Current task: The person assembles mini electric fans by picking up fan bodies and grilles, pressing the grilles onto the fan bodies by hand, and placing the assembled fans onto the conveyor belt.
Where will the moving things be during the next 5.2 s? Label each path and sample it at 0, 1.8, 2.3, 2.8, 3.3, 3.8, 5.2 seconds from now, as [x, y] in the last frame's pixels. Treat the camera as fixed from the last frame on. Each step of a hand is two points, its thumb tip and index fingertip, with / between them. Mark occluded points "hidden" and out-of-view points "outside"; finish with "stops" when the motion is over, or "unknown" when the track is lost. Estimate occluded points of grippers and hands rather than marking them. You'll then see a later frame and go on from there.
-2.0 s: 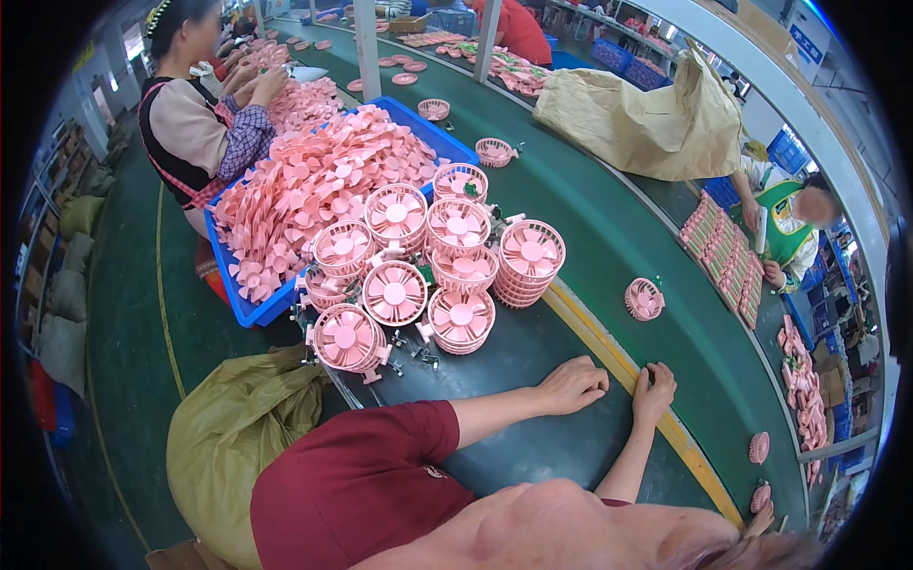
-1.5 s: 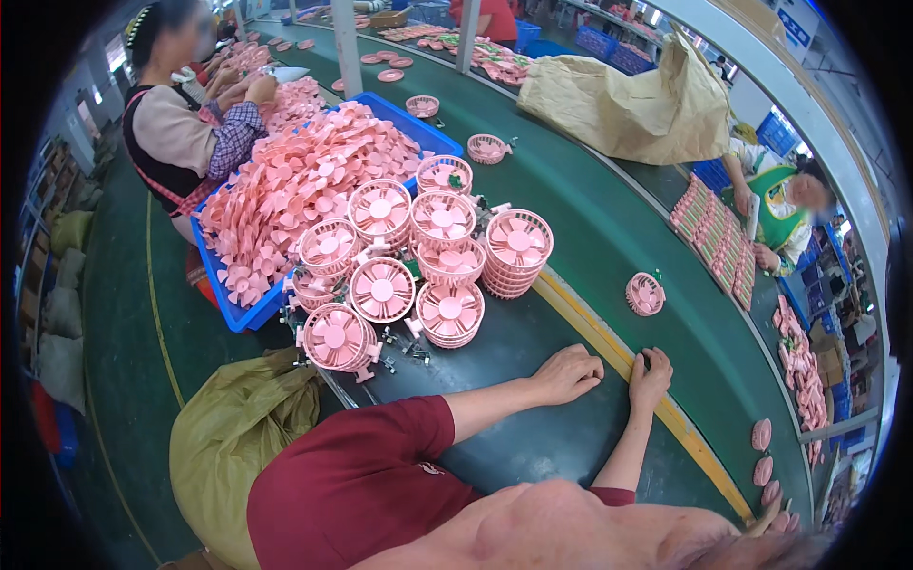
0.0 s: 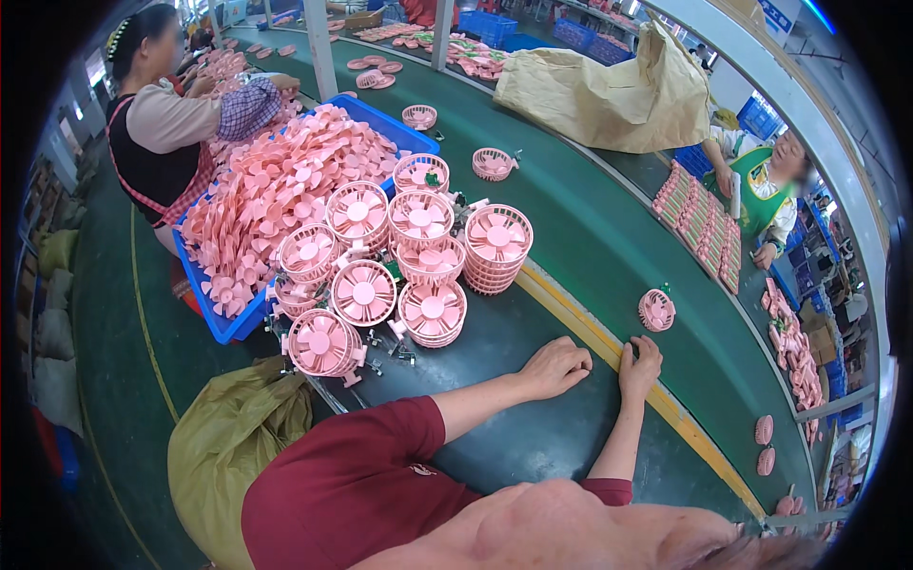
pink fan body: [656, 309] [656, 309] [656, 309] [656, 309] [656, 309] [706, 363] [557, 165]
pink fan body: [492, 164] [492, 164] [492, 164] [492, 164] [492, 164] [492, 164] [540, 168]

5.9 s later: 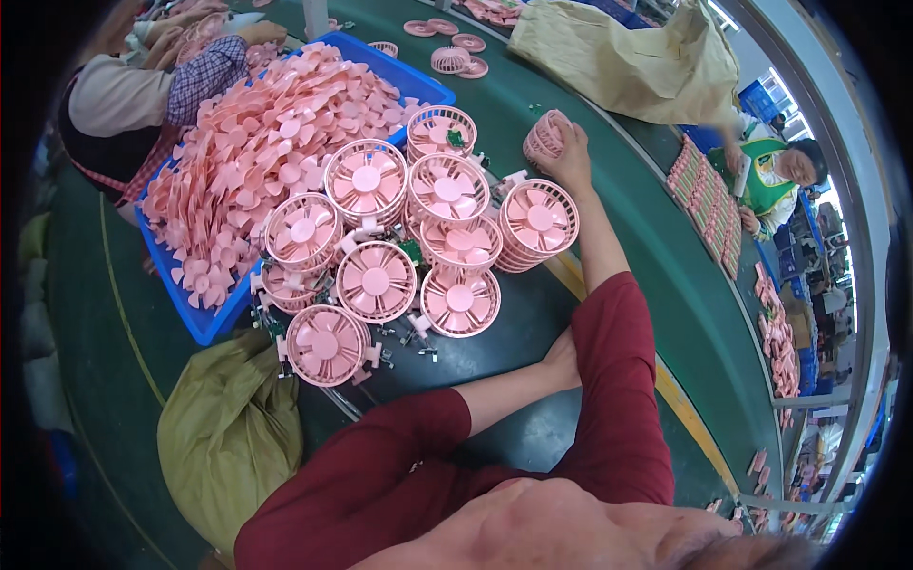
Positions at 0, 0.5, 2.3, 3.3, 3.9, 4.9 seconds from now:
pink fan body: [549, 133] [619, 243] [417, 367] [401, 353] stops
pink fan body: [542, 140] [606, 265] [423, 526] hidden hidden hidden
pink fan body: [536, 147] [594, 269] [415, 479] hidden hidden hidden
left hand: [604, 359]/[614, 329] [601, 352]/[600, 349] [522, 448]/[534, 435] [572, 423]/[581, 414] [572, 432]/[582, 425] outside
right hand: [528, 153]/[553, 119] [598, 261]/[627, 222] [427, 390]/[434, 352] [560, 343]/[568, 349] [562, 346]/[568, 355] [569, 343]/[572, 351]

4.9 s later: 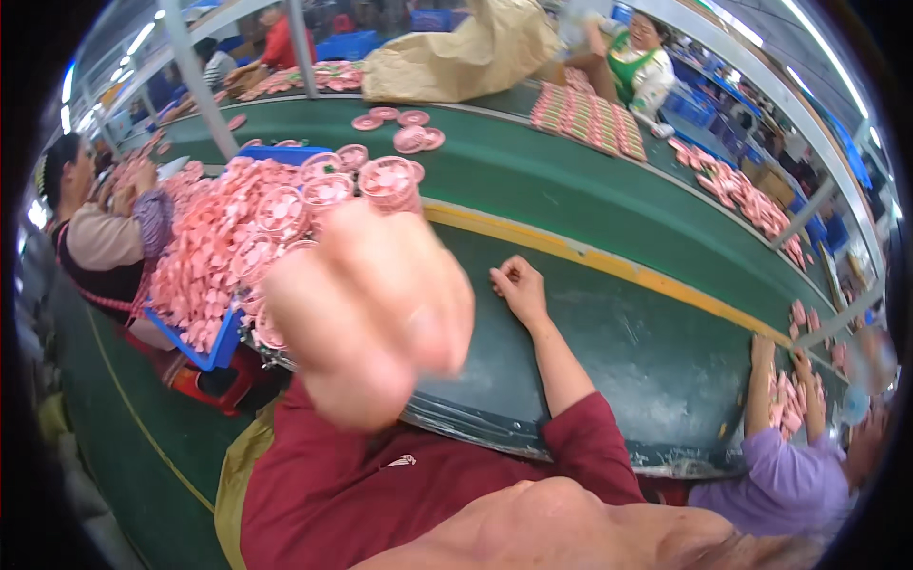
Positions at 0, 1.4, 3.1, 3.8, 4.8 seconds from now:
pink fan body: [411, 138] [411, 138] [411, 138] [411, 138] [534, 170]
round pink fan grille: [431, 138] [431, 138] [431, 138] [431, 138] [518, 213]
left hand: [429, 374]/[394, 356] [751, 462]/[770, 436] unknown
right hand: [499, 272]/[507, 279] [484, 268]/[496, 272] [504, 275]/[515, 280] [492, 278]/[503, 283] [506, 227]/[523, 208]

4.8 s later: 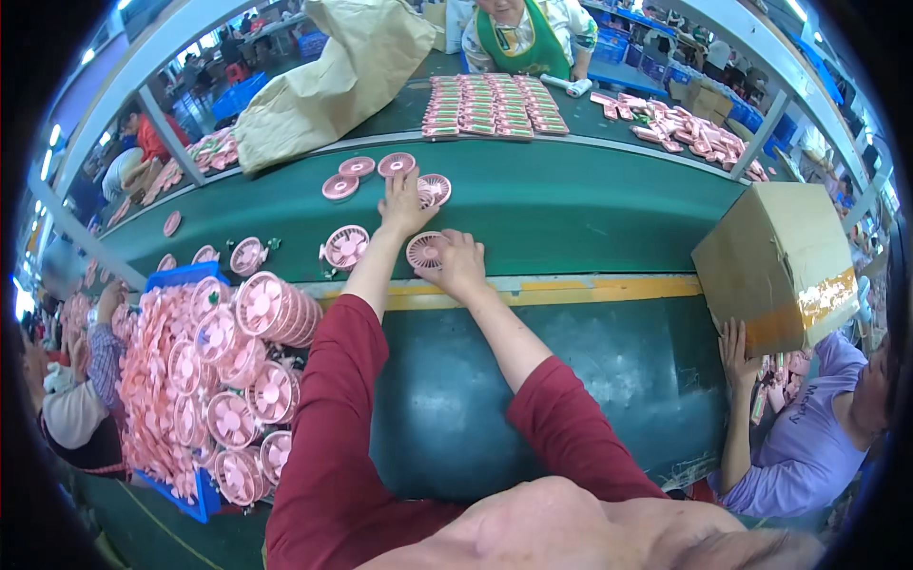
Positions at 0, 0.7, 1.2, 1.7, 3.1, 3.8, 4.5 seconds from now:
pink fan body: [431, 190] [403, 255] [371, 255] [391, 248] [390, 251] [399, 250] [386, 246]
round pink fan grille: [427, 252] [419, 234] [385, 251] [394, 246] [396, 247] [403, 248] [396, 244]
left hand: [432, 212]/[413, 169] [380, 229]/[413, 214] [357, 237]/[385, 220] [371, 239]/[390, 218] [384, 245]/[372, 218] [395, 254]/[378, 225] [376, 249]/[359, 222]
right hand: [418, 274]/[430, 244] [428, 227]/[430, 202] [386, 277]/[395, 214] [414, 245]/[409, 220] [402, 246]/[395, 219] [412, 230]/[390, 232] [395, 247]/[390, 222]

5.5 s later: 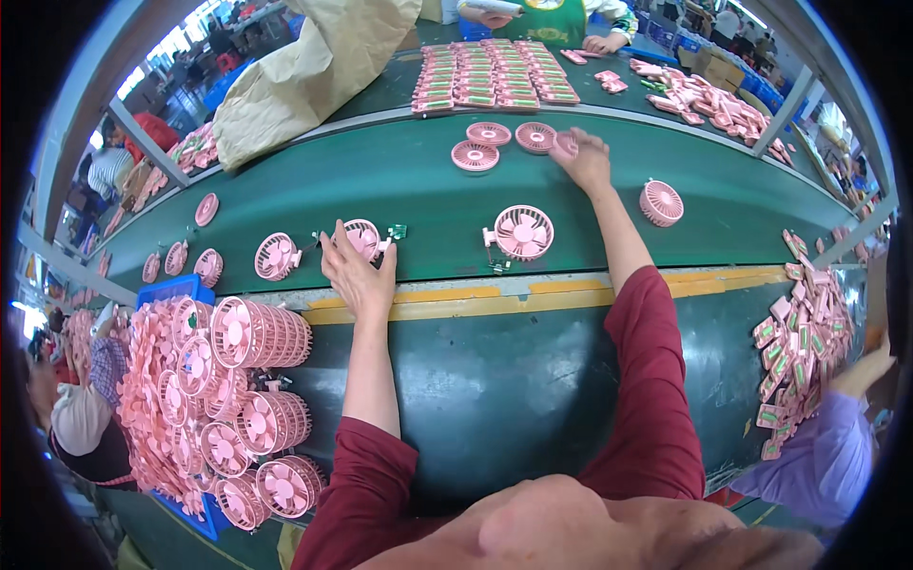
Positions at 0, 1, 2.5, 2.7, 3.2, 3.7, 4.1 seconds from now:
pink fan body: [522, 232] [522, 232] [511, 295] [459, 260] [432, 345] [421, 361] [489, 301]
pink fan body: [359, 241] [380, 238] [378, 286] stops
round pink fan grille: [566, 145] [486, 143] [566, 337] [555, 367] [486, 360] [437, 356] [501, 296]
stack of pink fan grilles: [535, 137] [473, 151] [564, 354] [554, 374] stops
left hand: [385, 250]/[334, 223] [391, 243]/[348, 219] [532, 299]/[498, 242] [438, 231]/[454, 215] [395, 290]/[441, 275] [408, 313]/[431, 293] [454, 275]/[454, 261]
right hand: [549, 152]/[569, 130] [479, 169]/[482, 132] [559, 356]/[571, 302] [548, 388]/[548, 343] [487, 337]/[490, 289] [432, 353]/[448, 289] [484, 280]/[500, 241]

